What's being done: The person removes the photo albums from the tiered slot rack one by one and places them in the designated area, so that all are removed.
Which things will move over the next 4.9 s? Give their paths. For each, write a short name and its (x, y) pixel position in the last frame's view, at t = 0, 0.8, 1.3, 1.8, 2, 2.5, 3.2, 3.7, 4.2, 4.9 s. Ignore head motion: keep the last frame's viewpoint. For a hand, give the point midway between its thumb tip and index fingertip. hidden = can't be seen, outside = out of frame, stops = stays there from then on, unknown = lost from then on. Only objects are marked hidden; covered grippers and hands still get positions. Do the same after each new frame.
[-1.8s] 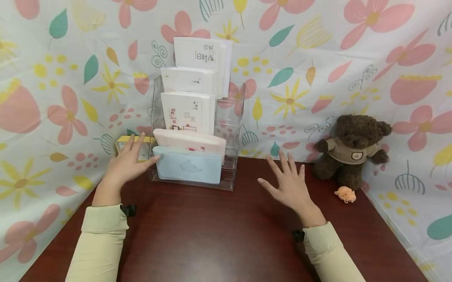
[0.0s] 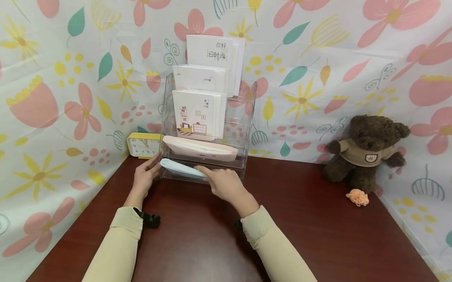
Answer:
light blue photo album: (185, 170) (185, 167) (184, 166) (182, 163) (187, 162) (230, 152) (276, 157) (284, 169) (278, 176) (273, 180)
right hand: (207, 173) (208, 168) (206, 166) (206, 164) (210, 164) (258, 162) (300, 166) (302, 174) (298, 177) (295, 180)

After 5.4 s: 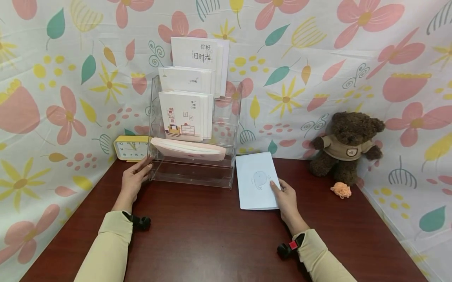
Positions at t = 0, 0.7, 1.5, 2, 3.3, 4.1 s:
pink photo album: (189, 150) (189, 150) (189, 150) (189, 150) (189, 150) (168, 148)
right hand: (280, 179) (285, 180) (280, 184) (280, 182) (226, 163) (188, 152)

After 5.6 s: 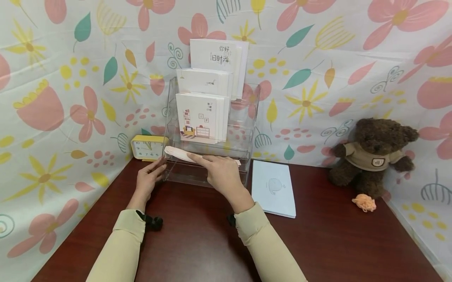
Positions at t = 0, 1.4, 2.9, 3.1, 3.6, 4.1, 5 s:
pink photo album: (192, 158) (200, 143) (269, 158) (277, 161) (305, 164) (330, 186) (327, 196)
right hand: (209, 160) (221, 144) (294, 156) (306, 157) (334, 159) (359, 179) (353, 188)

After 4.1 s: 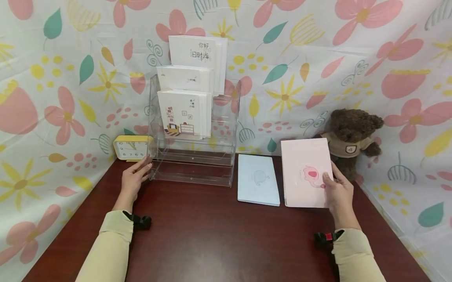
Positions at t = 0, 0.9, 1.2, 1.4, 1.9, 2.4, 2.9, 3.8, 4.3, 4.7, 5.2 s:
pink photo album: (307, 173) (306, 183) (300, 187) (300, 187) (299, 184) (298, 183) (295, 183) (290, 184) (276, 180) stops
right hand: (334, 167) (330, 176) (323, 178) (322, 178) (319, 176) (316, 176) (317, 177) (320, 174) (291, 159) (252, 142) (225, 125)

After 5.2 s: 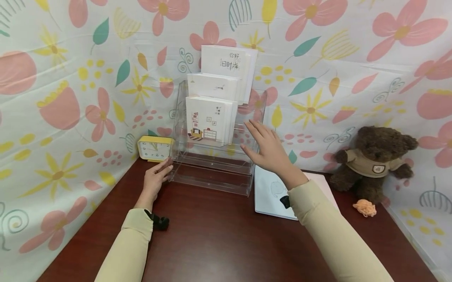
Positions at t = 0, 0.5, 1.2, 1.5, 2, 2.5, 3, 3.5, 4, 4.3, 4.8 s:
white album with furniture drawing: (210, 121) (210, 121) (204, 123) (203, 124) (201, 127) (204, 126) (210, 132) (215, 141) (218, 154) (215, 163) (215, 178)
right hand: (250, 133) (225, 107) (215, 114) (212, 123) (210, 127) (216, 127) (223, 136) (227, 145) (233, 160) (234, 169) (238, 180)

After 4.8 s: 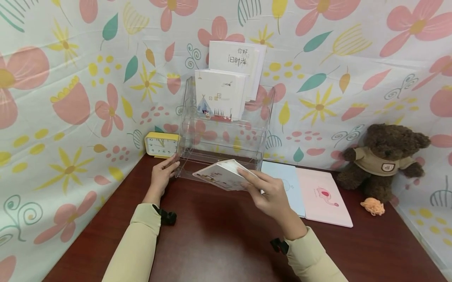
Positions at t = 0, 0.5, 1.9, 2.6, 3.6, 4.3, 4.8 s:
white album with furniture drawing: (223, 175) (223, 192) (219, 236) (216, 239) stops
right hand: (247, 178) (247, 188) (234, 206) (231, 211) stops

